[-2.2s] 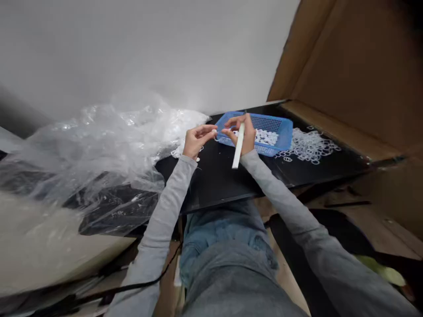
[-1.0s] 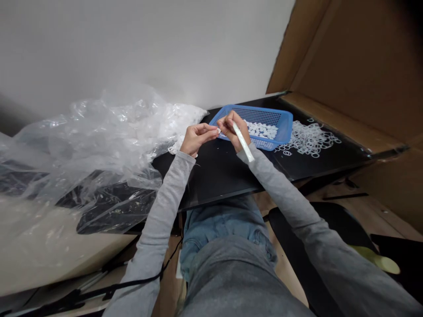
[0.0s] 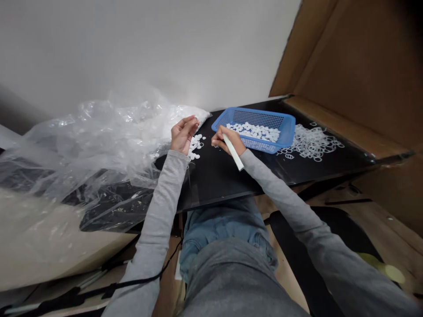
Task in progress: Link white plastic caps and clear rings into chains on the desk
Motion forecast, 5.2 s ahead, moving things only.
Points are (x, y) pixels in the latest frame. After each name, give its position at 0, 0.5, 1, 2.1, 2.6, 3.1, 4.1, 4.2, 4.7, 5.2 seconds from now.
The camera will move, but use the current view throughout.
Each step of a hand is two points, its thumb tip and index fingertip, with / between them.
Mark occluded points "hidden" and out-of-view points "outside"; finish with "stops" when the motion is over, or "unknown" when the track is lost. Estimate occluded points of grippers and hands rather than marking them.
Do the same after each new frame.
white-handled craft knife: (233, 151) (232, 151) (244, 146) (247, 143) (248, 140) (240, 145) (240, 146) (239, 146) (247, 143) (247, 143)
small white plastic cap: (196, 121) (215, 123) (216, 122) (221, 124) (219, 125) stops
left hand: (197, 117)/(193, 117) (217, 123)/(214, 123) (219, 124)/(212, 123) (220, 128)/(219, 126) stops
right hand: (209, 141)/(223, 138) (215, 143)/(223, 141) (216, 134)/(229, 134) (223, 127)/(234, 124) (227, 122)/(238, 122) (222, 127)/(231, 127) (221, 129)/(235, 132) (221, 129)/(233, 132) (222, 125)/(235, 124) (221, 130)/(237, 127)

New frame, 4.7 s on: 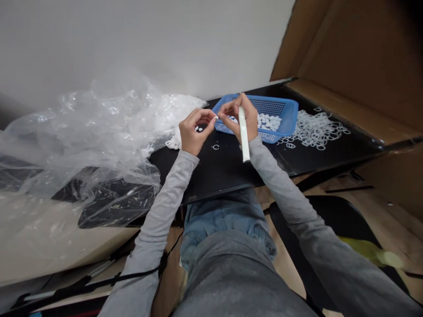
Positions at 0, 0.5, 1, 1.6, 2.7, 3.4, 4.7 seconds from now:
left hand: (218, 119)/(216, 118) (217, 118)/(214, 116) (219, 121)/(216, 119) (218, 121)/(217, 118) (217, 118)/(214, 116) (216, 120)/(216, 117) (216, 119)/(213, 127)
right hand: (216, 114)/(231, 112) (215, 119)/(233, 116) (213, 120)/(227, 116) (217, 113)/(229, 114) (216, 113)/(217, 114) (216, 114)/(219, 118) (217, 115)/(219, 118)

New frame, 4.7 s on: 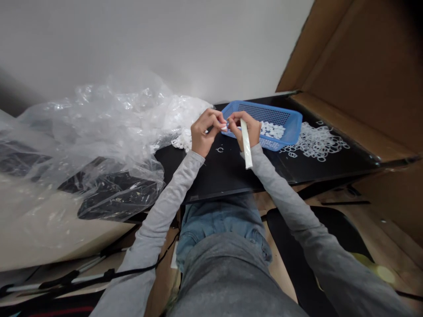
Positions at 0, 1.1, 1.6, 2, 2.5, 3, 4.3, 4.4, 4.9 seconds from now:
white-handled craft knife: (246, 143) (238, 150) (238, 147) (250, 133) (226, 164) (299, 143) (242, 122) (249, 117) (268, 111)
chain of white plastic caps: hidden hidden hidden hidden hidden hidden (210, 120) (214, 116) (225, 97)
left hand: (226, 123)/(222, 130) (224, 122)/(218, 125) (224, 123)/(219, 130) (226, 138)/(224, 142) (193, 140)/(194, 135) (185, 115)/(188, 122) (205, 128)/(204, 132) (205, 129)/(206, 131) (191, 106)/(198, 105)
right hand: (226, 119)/(227, 122) (220, 124)/(221, 124) (221, 122)/(219, 121) (243, 108)/(241, 108) (216, 153)/(219, 153) (285, 122)/(291, 124) (220, 108)/(233, 109) (226, 102)/(240, 104) (248, 86)/(260, 94)

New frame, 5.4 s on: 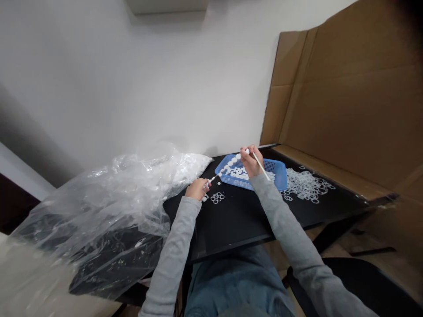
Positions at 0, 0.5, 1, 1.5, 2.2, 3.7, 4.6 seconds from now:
white-handled craft knife: (260, 166) (229, 183) (226, 203) (296, 164) (230, 192) (279, 164) (243, 185)
chain of white plastic caps: (225, 168) (207, 179) (202, 177) (202, 180) (209, 170) (237, 179) (226, 190)
left hand: (207, 188)/(211, 187) (208, 176)/(212, 175) (205, 174)/(208, 175) (206, 165)/(209, 172) (209, 148)/(209, 144) (211, 190)/(208, 193) (214, 176)/(223, 190)
right hand: (240, 152)/(251, 154) (213, 177)/(222, 171) (217, 198)/(218, 192) (291, 153)/(308, 152) (209, 185)/(218, 178) (274, 148)/(278, 154) (220, 177)/(230, 174)

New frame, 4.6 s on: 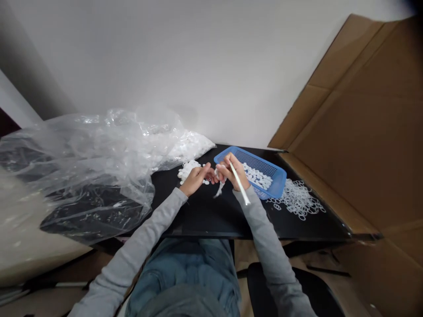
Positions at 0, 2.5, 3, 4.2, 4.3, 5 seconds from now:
white-handled craft knife: (239, 181) hidden (250, 176) (241, 180) stops
chain of white plastic caps: (219, 180) (205, 197) stops
left hand: (212, 163)/(216, 180) (209, 168)/(211, 174) (209, 172)/(213, 175) (210, 175)/(207, 174) stops
right hand: (217, 166)/(229, 166) (205, 266)/(191, 272) (225, 159)/(230, 165) (214, 167)/(221, 175) stops

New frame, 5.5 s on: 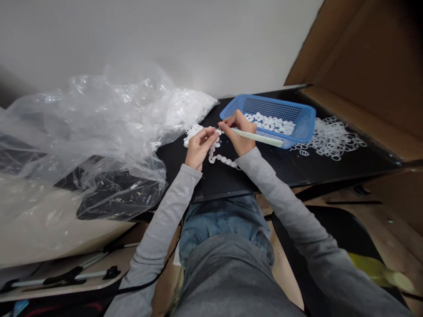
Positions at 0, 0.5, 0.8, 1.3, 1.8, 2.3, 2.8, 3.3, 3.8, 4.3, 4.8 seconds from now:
white-handled craft knife: (254, 137) (245, 145) (245, 143) (265, 129) (260, 122) (254, 125) (253, 126) (252, 128) (252, 133) (242, 141) (272, 122)
left hand: (222, 133)/(219, 133) (219, 132)/(217, 134) (221, 135)/(220, 133) (222, 143)/(222, 138) (218, 133)/(214, 132) (215, 132)/(212, 131) (215, 131)/(213, 130) (215, 131)/(211, 131) (215, 130)/(213, 129) (216, 131)/(216, 132) (221, 136)/(217, 135)
right hand: (216, 124)/(226, 125) (220, 128)/(229, 129) (217, 132)/(236, 127) (244, 110)/(259, 116) (241, 101)/(238, 119) (221, 119)/(233, 129) (221, 121)/(232, 129) (220, 122)/(228, 132) (220, 121)/(225, 124) (214, 131)/(221, 134) (257, 103)/(265, 104)

